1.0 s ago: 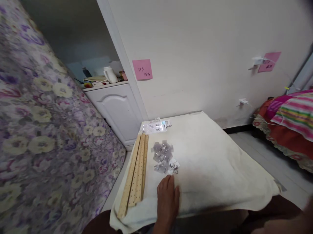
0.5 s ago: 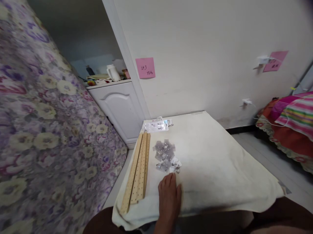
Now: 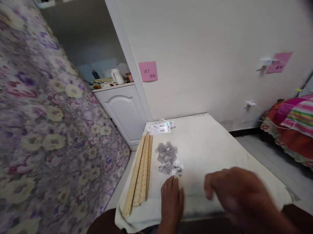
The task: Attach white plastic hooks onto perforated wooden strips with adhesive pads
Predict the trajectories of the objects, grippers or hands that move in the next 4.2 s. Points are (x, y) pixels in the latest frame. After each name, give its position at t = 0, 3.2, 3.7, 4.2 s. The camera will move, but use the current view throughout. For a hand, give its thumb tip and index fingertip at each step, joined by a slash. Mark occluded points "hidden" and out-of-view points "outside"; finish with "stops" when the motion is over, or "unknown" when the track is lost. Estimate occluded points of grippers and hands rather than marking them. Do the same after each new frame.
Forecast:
left hand: (180, 190)/(178, 180) (150, 171)/(163, 179) (139, 153)/(158, 165) (140, 151)/(156, 164)
right hand: (209, 202)/(205, 199) (179, 158)/(179, 179) (182, 140)/(176, 163) (188, 137)/(182, 158)

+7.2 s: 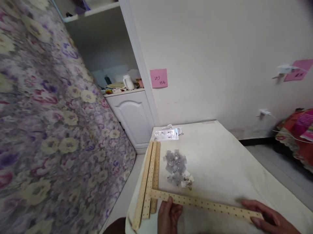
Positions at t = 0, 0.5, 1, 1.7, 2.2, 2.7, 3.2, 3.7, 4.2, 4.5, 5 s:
perforated wooden strip: (203, 204) (211, 200) stops
white plastic hook: hidden hidden hidden hidden (187, 182) (190, 180) (192, 180) (180, 200) (180, 203) (177, 204) (177, 205)
left hand: (173, 196)/(170, 203) (184, 201)/(188, 211) (169, 209)/(164, 195) (168, 206)/(165, 194) (167, 206)/(165, 196) (167, 206)/(164, 196) (167, 206)/(166, 197) (177, 201)/(181, 201) (181, 205)/(184, 210) (179, 205)/(179, 214) (179, 206)/(179, 219)
right hand: (254, 218)/(243, 203) (255, 207)/(248, 197) (255, 205)/(249, 197) (252, 193)/(249, 186) (192, 181)/(190, 180) (194, 179)/(195, 182) (195, 178)/(196, 182) (185, 200)/(185, 201) (182, 200)/(183, 201) (183, 212)/(176, 199) (184, 215)/(177, 210)

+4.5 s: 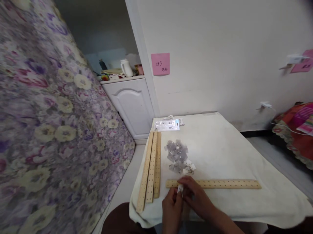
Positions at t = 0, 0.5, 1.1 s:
right hand: (185, 196)/(179, 184) (187, 199)/(180, 194) (185, 198)/(180, 197)

